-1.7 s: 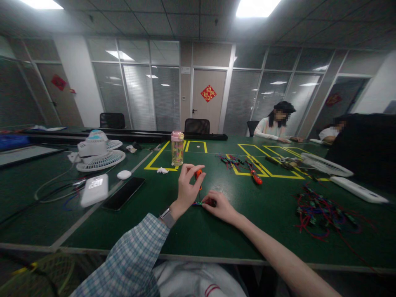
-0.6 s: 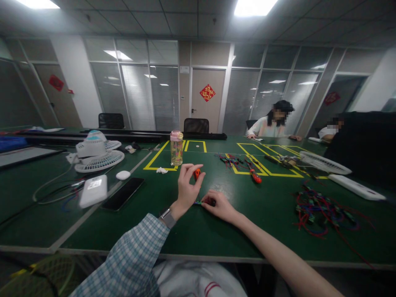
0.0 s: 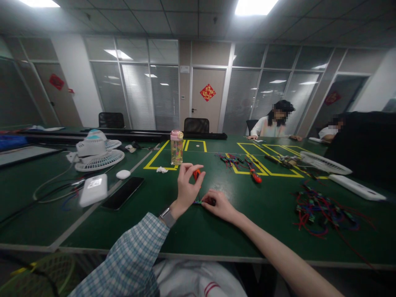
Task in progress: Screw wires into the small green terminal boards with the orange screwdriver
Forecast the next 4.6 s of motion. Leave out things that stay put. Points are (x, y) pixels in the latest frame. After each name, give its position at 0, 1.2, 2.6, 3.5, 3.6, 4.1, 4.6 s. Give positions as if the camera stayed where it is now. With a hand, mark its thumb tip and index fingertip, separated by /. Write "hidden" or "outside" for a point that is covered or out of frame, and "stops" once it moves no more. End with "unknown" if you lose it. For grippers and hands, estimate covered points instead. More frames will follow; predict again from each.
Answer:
left hand: (202, 172)/(202, 167) (204, 173)/(204, 166) (206, 175)/(209, 169) (206, 169)/(206, 168) (206, 170)/(205, 170) (199, 165)/(202, 159) (202, 168)/(202, 167)

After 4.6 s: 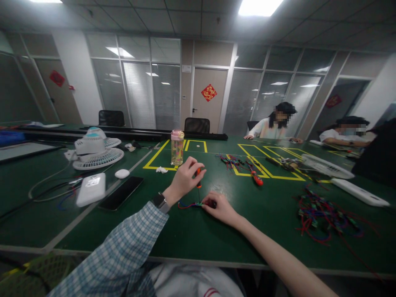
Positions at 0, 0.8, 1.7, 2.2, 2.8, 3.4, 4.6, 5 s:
orange-handled screwdriver: (199, 178) (200, 186) (199, 177) (200, 176) (199, 178) (197, 178) (200, 180) (200, 179)
left hand: (204, 169)/(204, 168) (203, 177)/(206, 172) (203, 171)/(200, 157) (202, 169)/(203, 161) (200, 168)/(202, 163) (201, 168)/(200, 167) (203, 173)/(207, 167) (203, 176)/(205, 166)

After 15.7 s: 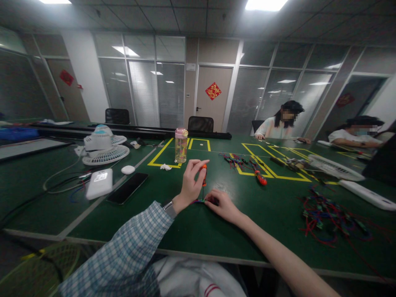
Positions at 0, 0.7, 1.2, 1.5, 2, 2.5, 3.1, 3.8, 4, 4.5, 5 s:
left hand: (204, 169)/(208, 162) (210, 174)/(215, 166) (210, 174)/(218, 165) (209, 173)/(216, 165) (208, 166)/(209, 161) (210, 175)/(214, 164) (207, 172)/(215, 163) (207, 168)/(214, 164) (209, 169)/(212, 166) (208, 170)/(212, 165) (207, 169)/(211, 163)

